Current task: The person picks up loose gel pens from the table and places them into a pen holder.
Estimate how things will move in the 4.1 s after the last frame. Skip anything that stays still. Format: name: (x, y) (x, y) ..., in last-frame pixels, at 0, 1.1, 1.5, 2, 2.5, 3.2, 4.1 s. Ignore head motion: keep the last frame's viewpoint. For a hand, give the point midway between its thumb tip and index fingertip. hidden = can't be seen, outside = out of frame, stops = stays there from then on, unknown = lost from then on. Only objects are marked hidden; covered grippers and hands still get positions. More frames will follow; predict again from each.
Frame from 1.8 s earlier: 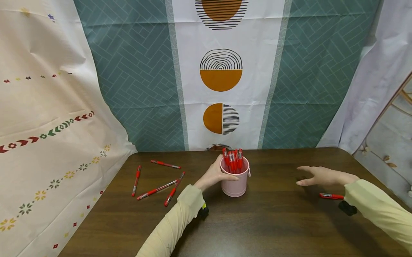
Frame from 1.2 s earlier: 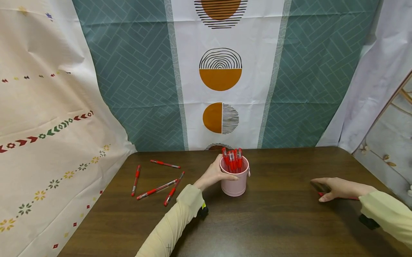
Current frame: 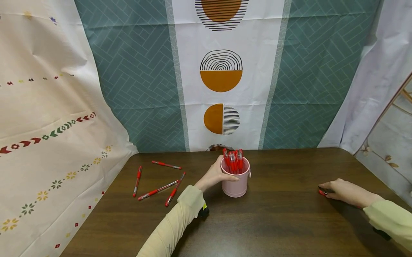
red gel pen: (327, 195) (324, 180) (319, 174) (312, 164) (306, 158) (297, 160) (279, 157)
right hand: (321, 193) (320, 183) (317, 177) (310, 166) (301, 157) (289, 147) (277, 139)

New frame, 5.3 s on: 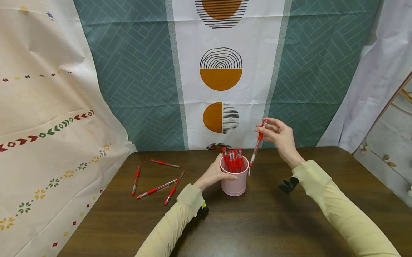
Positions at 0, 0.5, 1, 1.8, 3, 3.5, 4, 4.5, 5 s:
red gel pen: (258, 143) (251, 144) (247, 150) (244, 157) (243, 159) (243, 159) (243, 159) hidden hidden
right hand: (260, 125) (253, 126) (248, 136) (241, 147) (238, 154) (243, 150) (245, 154) (242, 161) (239, 165)

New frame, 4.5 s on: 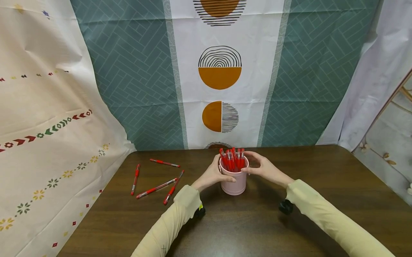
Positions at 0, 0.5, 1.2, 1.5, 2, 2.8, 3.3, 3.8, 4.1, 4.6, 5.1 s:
left hand: (229, 165) (226, 168) (224, 168) (224, 168) (207, 162) (159, 158) (142, 164) (138, 166) (137, 167) (138, 167) (138, 172)
right hand: (242, 161) (238, 164) (233, 166) stops

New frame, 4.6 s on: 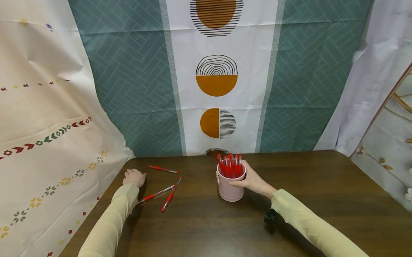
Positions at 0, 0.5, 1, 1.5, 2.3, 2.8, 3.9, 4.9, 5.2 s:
red gel pen: hidden hidden hidden (119, 185) (129, 176) (145, 163) (162, 149) (176, 140) (179, 142)
left hand: (136, 173) (136, 178) (139, 178) (134, 176) (138, 169) (144, 162) (163, 147) (177, 136) (182, 137)

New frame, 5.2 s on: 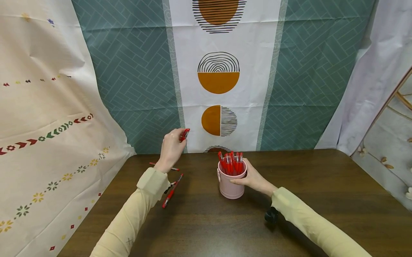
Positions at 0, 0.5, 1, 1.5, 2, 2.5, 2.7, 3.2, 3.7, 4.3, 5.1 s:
red gel pen: (182, 138) (189, 145) (202, 146) (215, 145) (220, 150) (221, 153) (221, 154) (223, 157) (223, 160) stops
left hand: (184, 134) (192, 133) (204, 132) (213, 131) (219, 135) (220, 141) (220, 142) (221, 147) (222, 153) (221, 154) (215, 153)

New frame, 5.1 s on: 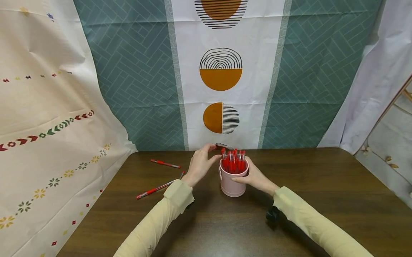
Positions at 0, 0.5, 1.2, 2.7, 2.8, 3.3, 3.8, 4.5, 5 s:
red gel pen: (156, 189) (156, 189) (156, 189) (156, 189) (156, 189) (156, 189) (158, 188) (162, 188) (159, 181)
left hand: (216, 151) (206, 153) (188, 160) (157, 181) (155, 182) (154, 187) (153, 188) (153, 187) (150, 183)

